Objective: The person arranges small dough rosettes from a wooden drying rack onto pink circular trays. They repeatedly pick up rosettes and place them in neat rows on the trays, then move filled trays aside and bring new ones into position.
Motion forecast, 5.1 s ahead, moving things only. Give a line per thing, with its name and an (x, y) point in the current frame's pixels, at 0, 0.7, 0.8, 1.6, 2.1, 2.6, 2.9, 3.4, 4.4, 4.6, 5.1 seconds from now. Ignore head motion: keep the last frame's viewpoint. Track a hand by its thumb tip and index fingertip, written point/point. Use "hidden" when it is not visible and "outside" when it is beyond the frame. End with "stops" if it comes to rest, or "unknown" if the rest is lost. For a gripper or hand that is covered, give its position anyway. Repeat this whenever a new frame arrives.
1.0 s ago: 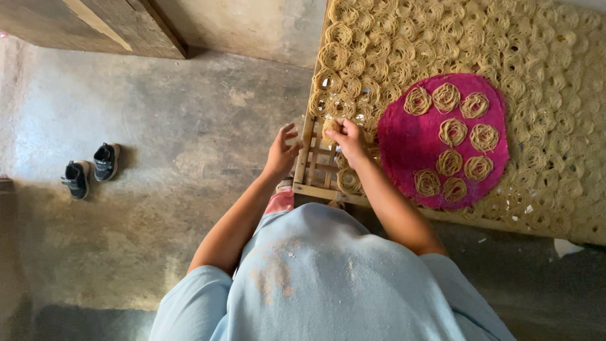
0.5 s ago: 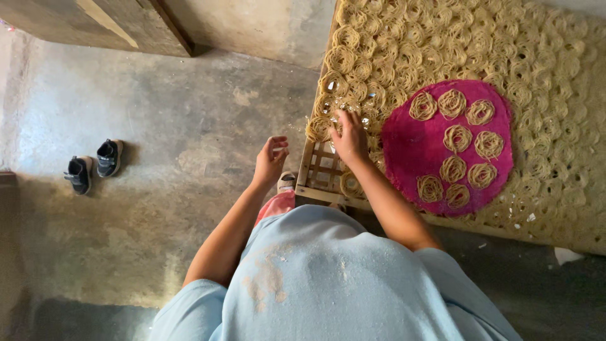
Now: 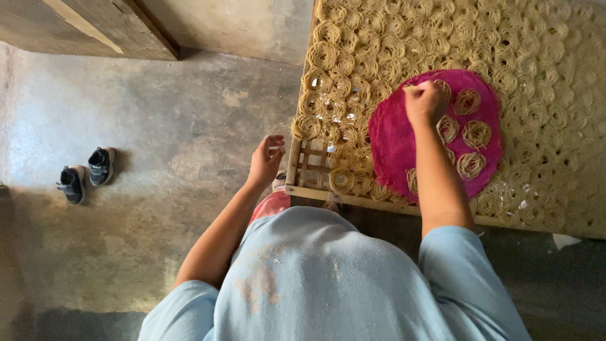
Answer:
dough rosette: (413, 92) (321, 150) (322, 150) (326, 153) stops
dough rosette: (413, 180) (413, 180) (413, 180) (385, 185) (318, 179) stops
dough rosette: (448, 187) (448, 187) (448, 187) (448, 187) (448, 187) (446, 187) (468, 196) (516, 223) (313, 150) (301, 149) (304, 153)
dough rosette: (449, 157) (449, 157) (449, 157) (449, 157) (449, 157) (449, 157) (449, 157) (442, 158) (278, 169) (269, 175) (301, 176)
left hand: (282, 149)/(281, 139) (290, 153)/(290, 142) (292, 153)/(291, 143) (308, 160)/(310, 149) (282, 165)/(281, 154) (349, 177)/(354, 168) (406, 175)/(420, 168) (427, 164)/(437, 157) (271, 165)/(270, 161) (265, 170)/(267, 167) (293, 174)/(296, 168)
right hand: (412, 89)/(413, 93) (325, 155)/(326, 139) (329, 154)/(332, 136) (382, 185)/(387, 185) (324, 190)/(322, 183) (429, 188)/(442, 188) (475, 191)/(475, 189) (529, 224)/(522, 212) (315, 149)/(311, 141) (305, 146)/(304, 136) (307, 171)/(305, 164)

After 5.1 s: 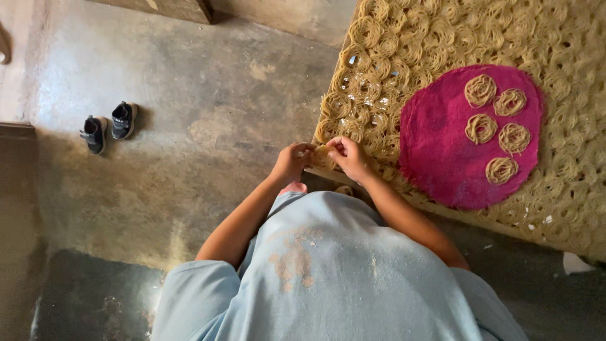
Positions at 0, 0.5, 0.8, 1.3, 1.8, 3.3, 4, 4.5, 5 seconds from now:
pink circular tray: (471, 136) (471, 136) (471, 136) (471, 136) (471, 136) (469, 137) (471, 136) outside outside
dough rosette: (501, 170) (501, 170) (501, 170) (500, 173) (501, 171) (336, 176) hidden hidden hidden
left hand: (313, 152)/(316, 148) (308, 156)/(308, 152) (321, 151)/(327, 143) (342, 152)/(341, 147) (328, 144)/(332, 138) (281, 132)/(285, 126) (279, 106)/(283, 99) (333, 147)/(337, 135) (365, 187)/(360, 173)
right hand: (328, 152)/(326, 144) (330, 154)/(331, 141) (415, 146)/(421, 138) (475, 173)/(490, 172) (486, 167)/(498, 168) (495, 172)/(514, 171) (555, 127)/(553, 130) outside (529, 241)/(516, 238)

